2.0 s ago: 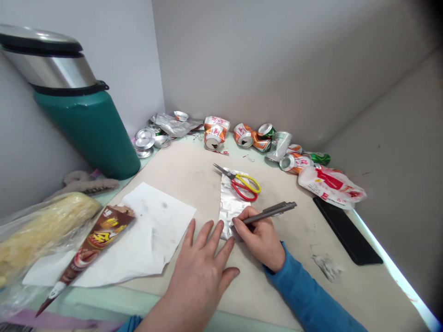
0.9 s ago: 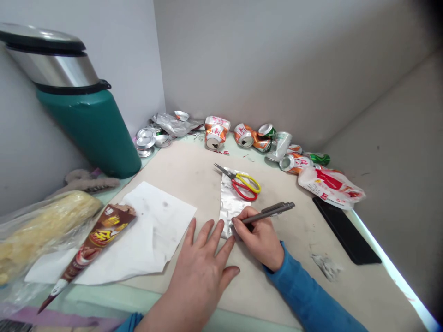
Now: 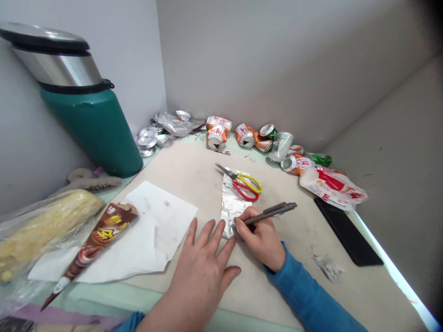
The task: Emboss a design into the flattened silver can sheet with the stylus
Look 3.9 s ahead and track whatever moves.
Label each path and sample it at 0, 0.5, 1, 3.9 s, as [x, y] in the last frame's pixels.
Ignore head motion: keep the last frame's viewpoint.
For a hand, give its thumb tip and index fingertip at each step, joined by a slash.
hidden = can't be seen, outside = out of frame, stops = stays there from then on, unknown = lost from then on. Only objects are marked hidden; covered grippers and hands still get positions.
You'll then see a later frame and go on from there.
gray pen-shaped stylus: [266, 215] [266, 215] [274, 209] [273, 209]
ice cream cone in brown wrapper: [99, 241] [99, 241] [99, 241] [121, 245]
left hand: [239, 265]/[235, 238] [239, 265]/[235, 237] [239, 268]/[238, 240] [106, 256]/[99, 217]
right hand: [236, 220]/[241, 228] [235, 221]/[240, 230] [243, 209]/[247, 217] [239, 212]/[242, 221]

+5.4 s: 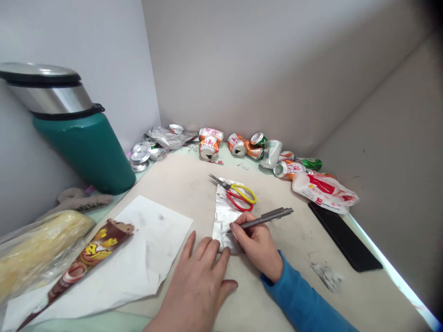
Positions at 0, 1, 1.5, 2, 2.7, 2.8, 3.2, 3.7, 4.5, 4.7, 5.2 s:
gray pen-shaped stylus: [262, 219] [258, 226] [258, 226] [258, 227] [259, 228] [258, 228] [257, 229] [257, 227] [261, 226] [258, 228] [256, 228]
right hand: [231, 224]/[236, 231] [228, 231]/[233, 239] [228, 231]/[233, 239] [227, 233]/[233, 241] [229, 233]/[234, 242] [228, 233]/[233, 242] [227, 233]/[232, 242] [228, 233]/[233, 242] [230, 231]/[236, 241] [229, 234]/[233, 243] [228, 234]/[233, 243]

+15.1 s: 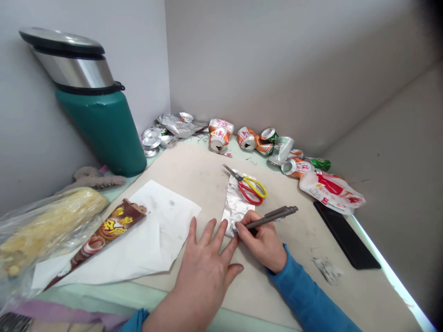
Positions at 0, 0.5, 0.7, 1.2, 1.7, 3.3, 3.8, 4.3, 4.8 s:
gray pen-shaped stylus: [267, 219] [273, 213] [275, 213] stops
ice cream cone in brown wrapper: [107, 231] [107, 231] [107, 231] [107, 231] [91, 235] hidden hidden hidden [104, 225]
right hand: [237, 224]/[243, 232] [241, 217]/[246, 226] [244, 212]/[245, 218] stops

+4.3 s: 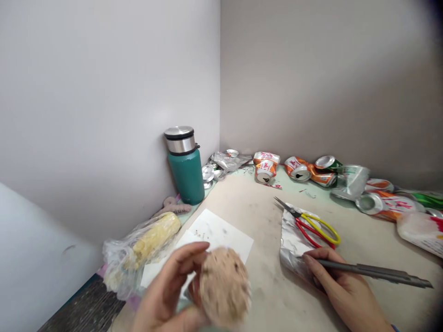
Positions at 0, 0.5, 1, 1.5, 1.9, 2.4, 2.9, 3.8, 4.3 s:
gray pen-shaped stylus: [360, 269] [359, 269] [358, 267] [354, 270] [369, 285] [349, 270] [345, 270] [342, 268] [346, 267]
right hand: [305, 258]/[306, 264] [305, 257]/[305, 262] [308, 254]/[308, 261] [305, 257]/[306, 262] [309, 262]/[312, 270] stops

